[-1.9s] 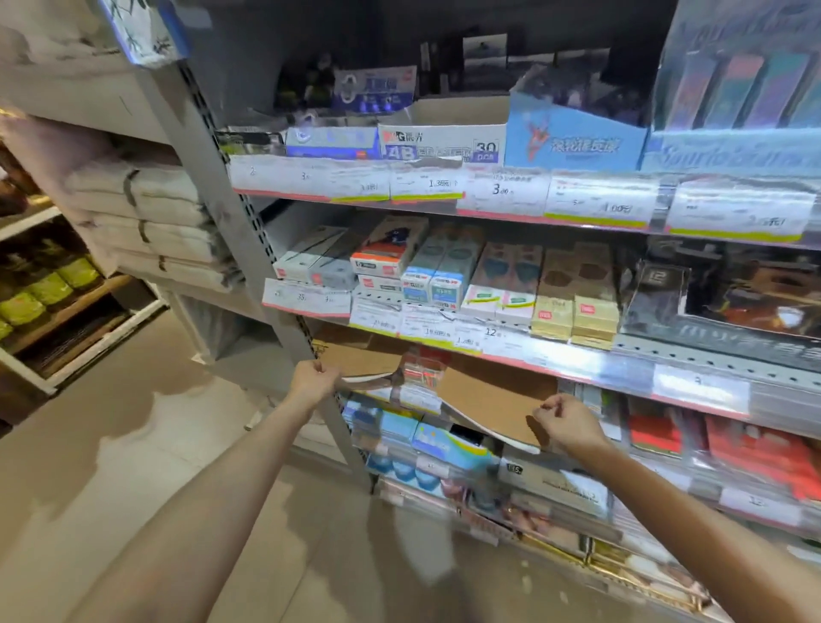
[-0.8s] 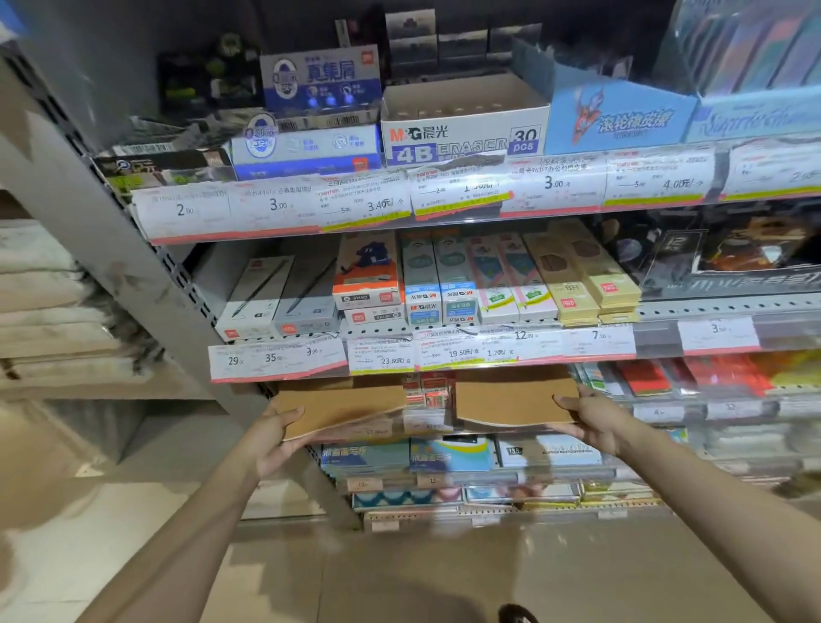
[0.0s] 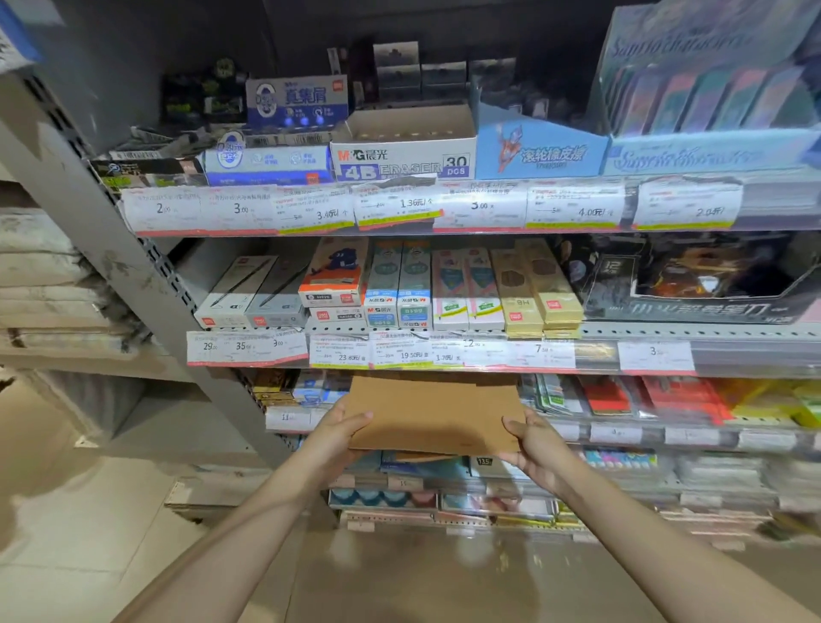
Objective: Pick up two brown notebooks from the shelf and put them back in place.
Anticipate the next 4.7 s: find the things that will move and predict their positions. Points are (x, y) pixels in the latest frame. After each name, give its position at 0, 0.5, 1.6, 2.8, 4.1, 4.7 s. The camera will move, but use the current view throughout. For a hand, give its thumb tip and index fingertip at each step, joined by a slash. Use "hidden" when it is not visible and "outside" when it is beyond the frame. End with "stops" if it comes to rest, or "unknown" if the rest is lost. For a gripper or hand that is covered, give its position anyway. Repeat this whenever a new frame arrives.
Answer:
brown notebook: (417, 419) (453, 428) (638, 529) outside outside outside
brown notebook: (440, 412) (459, 416) (664, 536) hidden hidden outside
left hand: (374, 413)/(365, 394) (412, 413)/(423, 412) (583, 502)/(595, 469) outside outside outside
right hand: (503, 420)/(496, 402) (503, 402)/(491, 409) (715, 578)/(689, 546) outside outside outside

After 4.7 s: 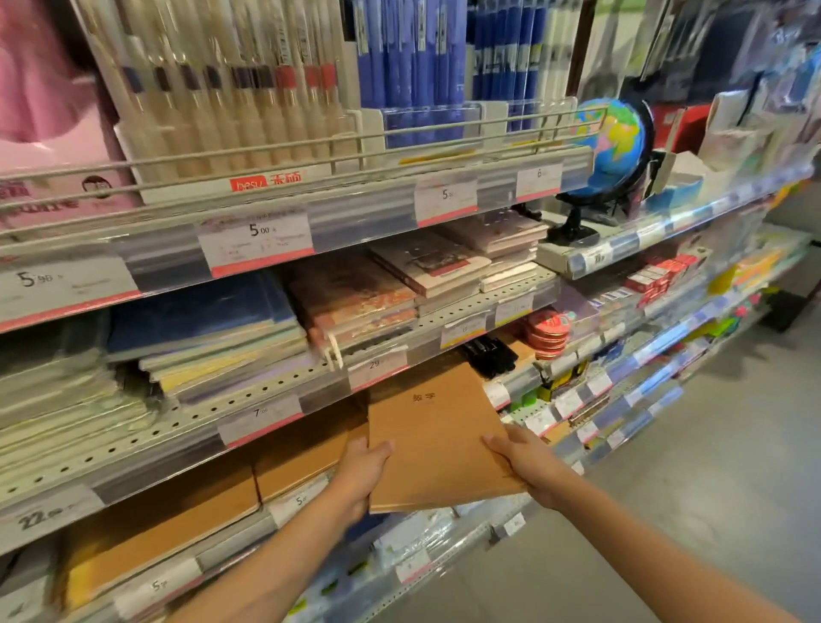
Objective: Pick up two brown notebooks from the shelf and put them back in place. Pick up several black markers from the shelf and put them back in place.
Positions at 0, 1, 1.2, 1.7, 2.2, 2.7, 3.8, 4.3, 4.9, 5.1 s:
brown notebook: (432, 433) (434, 387) (430, 386) (439, 381) (426, 387) (426, 387) (426, 387) (426, 387) hidden hidden
bunch of black markers: (482, 358) (482, 358) (482, 358) (482, 358) (482, 363) (463, 362) (398, 403) (236, 599) hidden hidden
bunch of black markers: (498, 353) (498, 353) (498, 353) (498, 353) (498, 356) (492, 350) (449, 371) (306, 489) outside hidden
left hand: (394, 438)/(399, 437) (419, 425)/(410, 399) (414, 421)/(405, 394) (427, 410)/(411, 397) (495, 352)/(493, 367) (492, 364)/(484, 362) (439, 418)/(421, 401) outside/(262, 610) unknown
right hand: (485, 433)/(477, 434) (449, 398)/(444, 371) (456, 406)/(439, 376) (455, 396)/(442, 367) (507, 348)/(501, 333) (499, 358)/(498, 352) (457, 377)/(458, 376) (339, 515)/(322, 500) outside unknown

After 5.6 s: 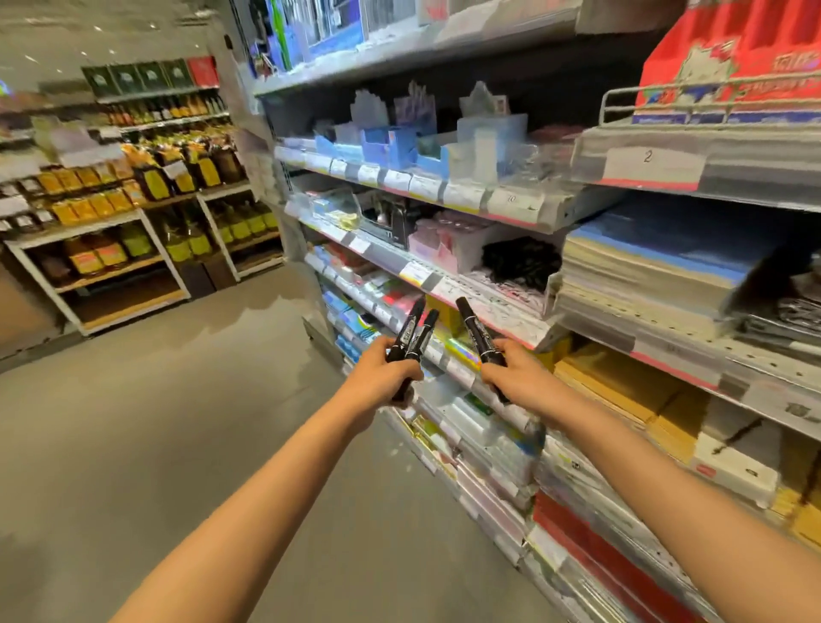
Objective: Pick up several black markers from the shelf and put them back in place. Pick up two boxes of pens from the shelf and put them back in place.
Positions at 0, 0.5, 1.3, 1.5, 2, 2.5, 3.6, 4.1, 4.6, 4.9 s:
bunch of black markers: (410, 340) (463, 266) hidden hidden hidden hidden hidden hidden hidden hidden
bunch of black markers: (482, 343) (501, 274) hidden hidden hidden hidden hidden hidden hidden hidden
left hand: (417, 376)/(409, 357) (468, 287)/(465, 277) (531, 260)/(542, 252) (518, 268)/(526, 266) (514, 286)/(529, 267) (510, 277)/(523, 260) (594, 418)/(582, 408) (748, 453)/(695, 452) (781, 464)/(714, 441) (772, 465)/(721, 435)
right hand: (476, 370)/(481, 353) (491, 298)/(511, 292) (529, 266)/(547, 263) (523, 258)/(542, 258) (517, 276)/(536, 265) (517, 270)/(540, 247) (658, 431)/(652, 429) outside outside outside

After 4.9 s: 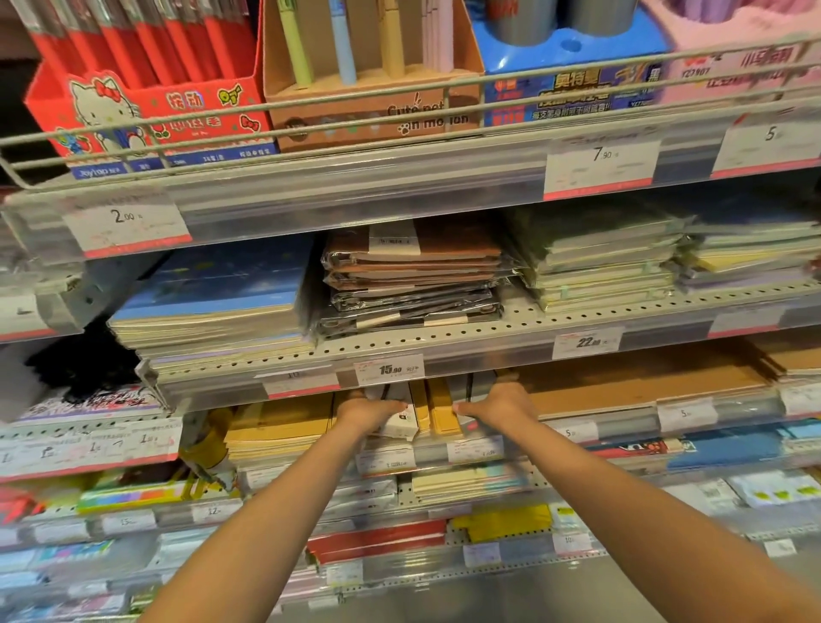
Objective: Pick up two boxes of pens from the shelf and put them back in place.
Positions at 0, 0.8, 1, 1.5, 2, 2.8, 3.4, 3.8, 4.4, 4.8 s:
white pen box: (391, 410) (299, 468) (224, 514) outside outside outside outside outside outside outside
gray pen box: (473, 399) (407, 426) (345, 455) outside outside outside outside outside outside outside
left hand: (405, 402)/(375, 400) (297, 485)/(303, 462) (211, 542)/(227, 501) outside outside outside outside outside outside outside
right hand: (448, 401)/(484, 417) (406, 431)/(398, 430) (340, 466)/(333, 460) outside outside outside outside outside outside outside

